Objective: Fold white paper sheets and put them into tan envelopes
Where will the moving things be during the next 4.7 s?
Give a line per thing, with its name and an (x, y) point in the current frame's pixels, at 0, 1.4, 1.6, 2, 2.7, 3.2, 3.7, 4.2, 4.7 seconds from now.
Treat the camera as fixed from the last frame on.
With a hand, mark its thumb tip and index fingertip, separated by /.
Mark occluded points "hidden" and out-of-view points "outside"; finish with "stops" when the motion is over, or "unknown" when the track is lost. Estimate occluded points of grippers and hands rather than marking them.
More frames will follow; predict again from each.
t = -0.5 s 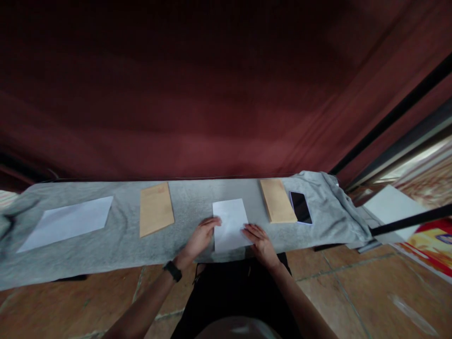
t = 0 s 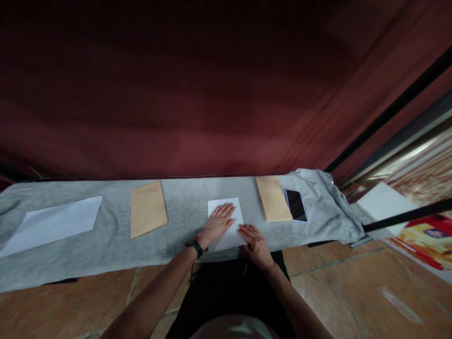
folded white paper sheet: (226, 223) (226, 212) (227, 212) (227, 212) (227, 214) (227, 212) (228, 203) (230, 217) (231, 218)
left hand: (232, 221)/(234, 210) (212, 220)/(208, 205) (212, 221)/(210, 205) (224, 219)/(226, 207) (224, 216)/(216, 204) (231, 223)/(225, 208) (222, 204)/(225, 202) (215, 222)/(216, 213) (229, 226)/(232, 212)
right hand: (247, 245)/(236, 232) (243, 219)/(242, 215) (243, 220)/(242, 212) (231, 221)/(229, 210) (242, 213)/(243, 205) (241, 213)/(238, 214) (245, 210)/(244, 207) (245, 219)/(247, 209) (232, 221)/(231, 213)

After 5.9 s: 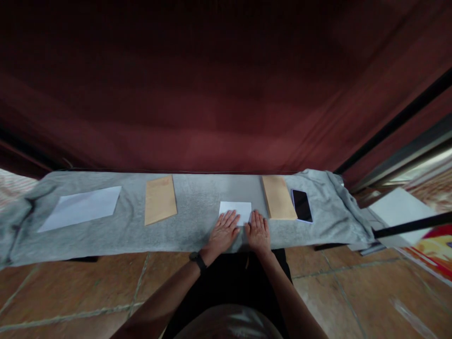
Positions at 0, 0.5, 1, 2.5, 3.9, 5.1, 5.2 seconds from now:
left hand: (237, 229)/(239, 216) (233, 224)/(232, 211) (235, 225)/(237, 212) (238, 220)/(240, 208) (236, 226)/(236, 211) (235, 218)/(231, 205) (234, 218)/(229, 205)
right hand: (248, 225)/(252, 213) (245, 228)/(246, 217) (238, 219)/(237, 209) (242, 218)/(246, 207) (241, 231)/(241, 218) (244, 230)/(245, 216) (246, 227)/(246, 215)

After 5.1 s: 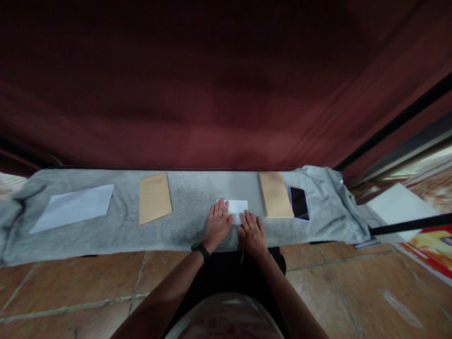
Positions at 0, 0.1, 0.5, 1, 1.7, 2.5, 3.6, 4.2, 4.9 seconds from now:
left hand: (231, 216)/(227, 203) (230, 217)/(225, 203) (233, 218)/(224, 204) (230, 217)/(225, 204) (216, 217)/(213, 205) (232, 215)/(229, 203) (220, 209)/(222, 203) (229, 213)/(222, 204) (225, 217)/(228, 205)
right hand: (240, 229)/(241, 215) (242, 226)/(242, 213) (242, 212)/(243, 201) (233, 226)/(235, 214) (241, 229)/(245, 215) (244, 228)/(245, 215) (237, 218)/(241, 205) (244, 209)/(238, 205) (247, 222)/(247, 213)

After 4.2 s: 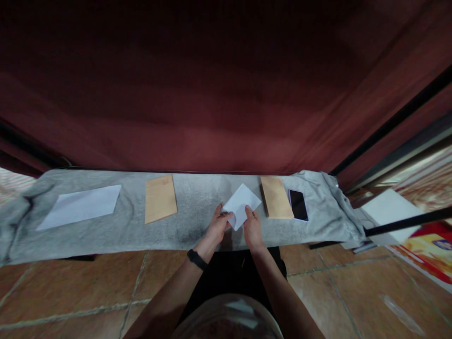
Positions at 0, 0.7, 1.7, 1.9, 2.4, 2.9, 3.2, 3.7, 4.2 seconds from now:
folded white paper sheet: (241, 206) (236, 216) stops
left hand: (233, 212)/(226, 204) (229, 217)/(232, 206) (237, 223)/(231, 209) (236, 224)/(231, 209) (234, 223)/(230, 209) (250, 220)/(250, 209) (248, 221)/(247, 208) (239, 226)/(237, 211) (229, 228)/(226, 212)
right hand: (248, 207)/(242, 204) (250, 222)/(249, 213) (240, 221)/(245, 208) (243, 222)/(247, 209) (241, 236)/(242, 222) (242, 236)/(241, 223) (241, 235)/(242, 223) (241, 236)/(244, 222) (241, 235)/(245, 221)

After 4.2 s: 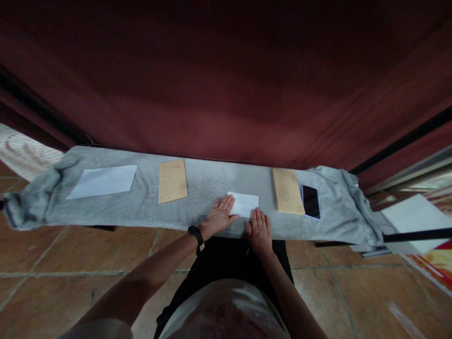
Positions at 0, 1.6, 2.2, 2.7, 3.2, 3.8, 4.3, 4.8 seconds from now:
tan envelope: (172, 181) (172, 181) (172, 181) (172, 181) (172, 181) (172, 182) (181, 186) (213, 202)
left hand: (237, 216)/(235, 201) (232, 204)/(229, 198) (243, 211)/(243, 200) (239, 209)/(235, 195) (234, 210)/(232, 197) (183, 201)/(177, 192) (187, 207)/(187, 207) (231, 233)/(236, 217)
right hand: (248, 224)/(253, 211) (259, 210)/(258, 207) (249, 210)/(249, 200) (253, 208)/(256, 198) (246, 213)/(252, 202) (248, 215)/(256, 203) (247, 215)/(251, 204) (234, 218)/(230, 217)

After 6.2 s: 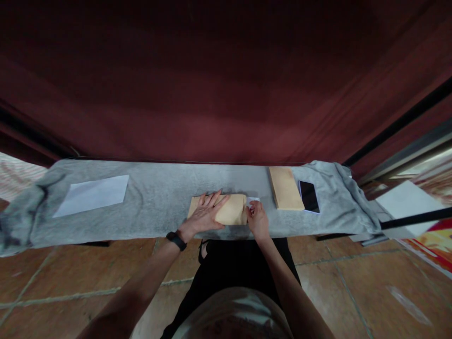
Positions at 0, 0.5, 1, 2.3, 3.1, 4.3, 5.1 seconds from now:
tan envelope: (218, 210) (219, 207) (217, 208) (212, 206) (205, 204) (200, 201) (200, 201)
left hand: (223, 227)/(227, 197) (227, 226)/(232, 198) (232, 228)/(234, 204) (229, 220)/(228, 198) (213, 218)/(215, 191) (239, 230)/(238, 208) (239, 220)/(235, 205)
right hand: (247, 209)/(246, 206) (248, 212)/(246, 213) (246, 212)/(248, 207) (231, 202)/(228, 203) (224, 198)/(222, 202) (236, 212)/(234, 200) (257, 211)/(259, 201)

